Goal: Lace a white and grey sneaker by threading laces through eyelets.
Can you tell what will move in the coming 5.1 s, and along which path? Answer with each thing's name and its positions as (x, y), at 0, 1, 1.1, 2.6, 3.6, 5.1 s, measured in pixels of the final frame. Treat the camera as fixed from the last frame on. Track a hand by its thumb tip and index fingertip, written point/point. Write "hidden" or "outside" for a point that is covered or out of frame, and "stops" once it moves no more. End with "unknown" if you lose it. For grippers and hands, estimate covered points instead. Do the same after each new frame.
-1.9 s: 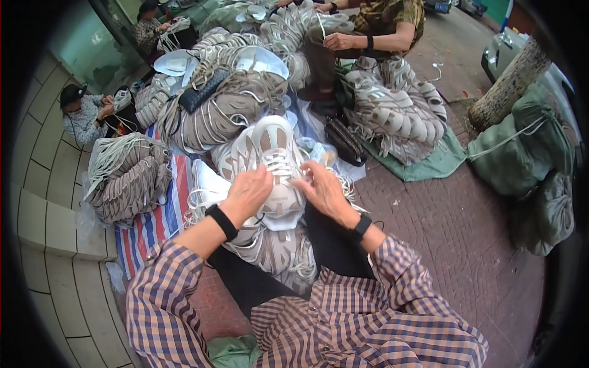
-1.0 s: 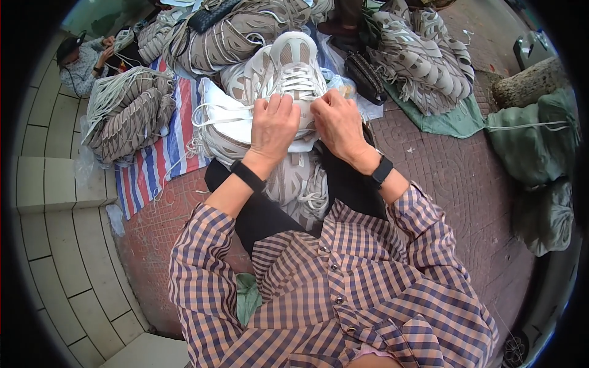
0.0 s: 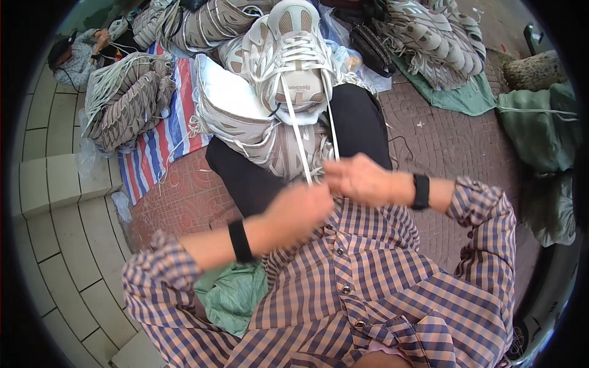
white shoelace: (298, 63) (304, 103) (304, 103) (303, 75) (300, 64) (303, 66)
left hand: (316, 215)/(320, 213) (301, 62)/(315, 58) (294, 58)/(308, 54) (271, 68)/(266, 62) (171, 116)/(185, 101) (181, 95)/(190, 93)
right hand: (340, 186)/(336, 183) (320, 129)/(313, 117) (321, 130)/(313, 118) (426, 167)/(415, 155) (329, 66)/(331, 64) (441, 122)/(426, 105)

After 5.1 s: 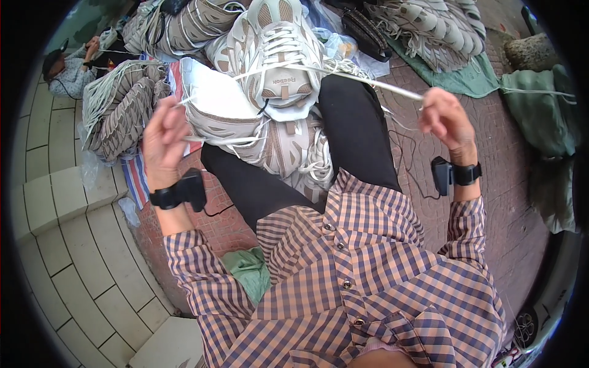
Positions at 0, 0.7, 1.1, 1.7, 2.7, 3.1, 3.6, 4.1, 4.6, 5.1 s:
left hand: (167, 106)/(175, 103) (109, 85)/(111, 78) (243, 77)/(245, 75) (255, 74)/(255, 70) (264, 55)/(266, 50) (253, 42)/(266, 20) (254, 61)/(257, 50) (260, 67)/(259, 72) (181, 98)/(184, 82) (147, 93)/(156, 89)
right hand: (438, 108)/(420, 90) (427, 32)/(419, 29) (318, 64)/(320, 66) (310, 67)/(314, 66) (289, 45)/(287, 43) (270, 53)/(266, 40) (322, 110)/(307, 108) (304, 121)/(306, 134) (387, 62)/(381, 55) (384, 54)/(376, 53)

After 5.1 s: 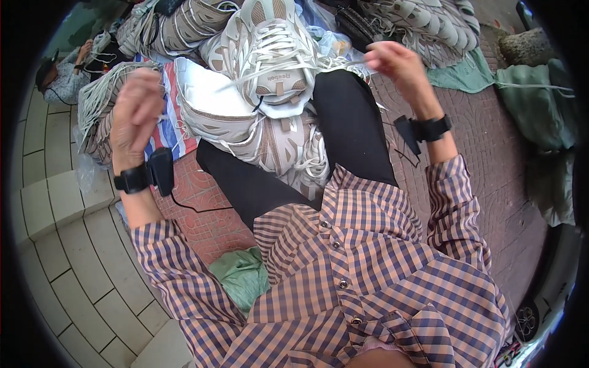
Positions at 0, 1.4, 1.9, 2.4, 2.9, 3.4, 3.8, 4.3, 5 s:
white shoelace: (276, 60) (279, 53) (277, 53) (274, 48) (284, 51) (281, 57) (278, 54) (287, 51) (285, 52)
white and grey sneaker upper: (214, 97) (214, 97) (214, 97) (214, 97) (214, 97) (214, 97) (214, 97) (214, 97) (198, 90)
left hand: (143, 88)/(152, 84) (245, 74)/(248, 74) (252, 75)/(250, 63) (266, 83)/(265, 80) (269, 73)/(266, 63) (265, 76)/(259, 73) (315, 92)/(318, 100) (322, 84)/(328, 94) (254, 111)/(241, 112)
right hand: (382, 49)/(374, 48) (311, 63)/(315, 63) (315, 69)/(315, 59) (305, 77)/(301, 69) (283, 110)/(284, 110) (277, 131)/(288, 140) (305, 63)/(307, 59) (324, 50)/(328, 52) (321, 50)/(319, 46)

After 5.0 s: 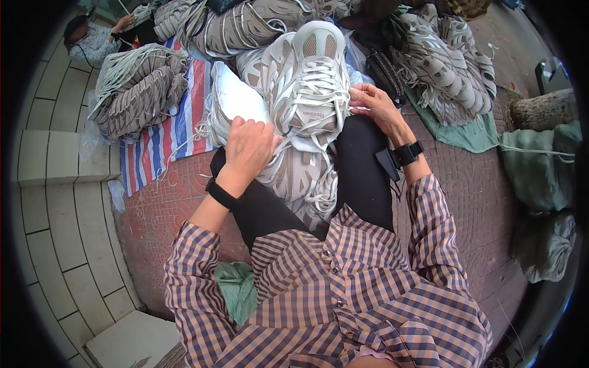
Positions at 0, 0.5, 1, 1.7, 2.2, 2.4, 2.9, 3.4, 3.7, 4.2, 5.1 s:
white and grey sneaker upper: (317, 83) (306, 81) (286, 56) hidden hidden hidden hidden hidden hidden hidden hidden
white shoelace: (318, 85) (283, 76) hidden hidden hidden hidden hidden hidden hidden hidden hidden
white and grey sneaker upper: (239, 103) (233, 121) (232, 112) (303, 90) (310, 93) (307, 97) (304, 94) (298, 93) (299, 95) (305, 100) (308, 90)
left hand: (279, 135)/(266, 133) (299, 159)/(285, 164) (306, 139)/(311, 121) (260, 92)/(261, 77) (298, 84)/(296, 73) (304, 84)/(303, 73) (315, 27)/(308, 28) (271, 93)/(271, 87) (266, 88)/(267, 96) (300, 34)/(297, 39) (145, 115)/(148, 103)
right hand: (351, 92)/(349, 87) (326, 60)/(327, 70) (262, 95)/(258, 82) (340, 119)/(342, 89) (338, 136)/(338, 102) (335, 139)/(334, 104) (339, 156)/(328, 120) (339, 153)/(331, 116) (340, 151)/(331, 114) (344, 157)/(332, 122) (323, 165)/(312, 140)

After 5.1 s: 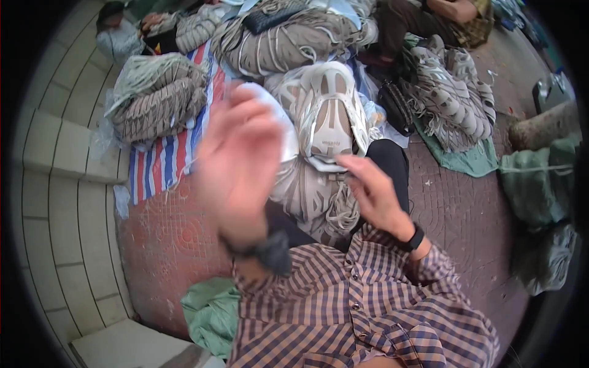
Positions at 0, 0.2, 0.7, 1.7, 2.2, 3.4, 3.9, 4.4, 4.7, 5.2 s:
left hand: (199, 116)/(207, 105) (65, 301)/(61, 301) unknown
right hand: (347, 182)/(339, 159) (354, 162)/(340, 152) (250, 244)/(223, 236) (286, 212)/(280, 202) (295, 206)/(290, 177) (399, 132)/(392, 128) (387, 165)/(377, 164) (366, 108)/(362, 108) (340, 97)/(341, 98) (358, 95)/(356, 95)

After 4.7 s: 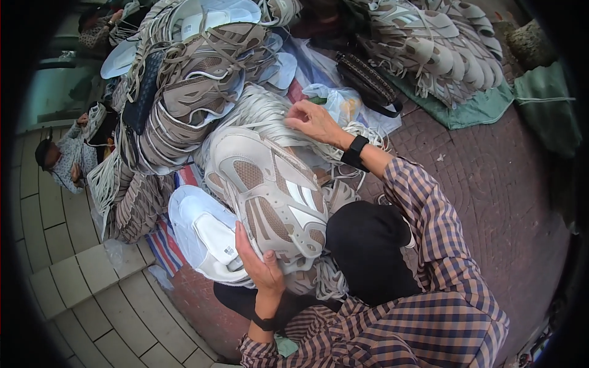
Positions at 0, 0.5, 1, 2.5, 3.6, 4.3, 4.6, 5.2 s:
white and grey sneaker upper: (271, 198) (270, 197) (262, 213) stops
white shoelace: (287, 121) (295, 113) (409, 293) (323, 322) (329, 316) (326, 320) (332, 314) (332, 316)
left hand: (271, 252)/(239, 227) (271, 245)/(240, 221) (326, 277)/(344, 260) (175, 349)/(170, 342) (314, 287)/(321, 283) (230, 216)/(232, 205) (237, 188)/(237, 182) (243, 190)/(243, 185)
right hand: (288, 124)/(291, 119) (308, 113)/(306, 112) (516, 341)/(538, 274) (515, 163)/(512, 154) (312, 285)/(310, 283) (306, 195)/(306, 182) (295, 169)/(300, 163) (288, 164)/(298, 158)

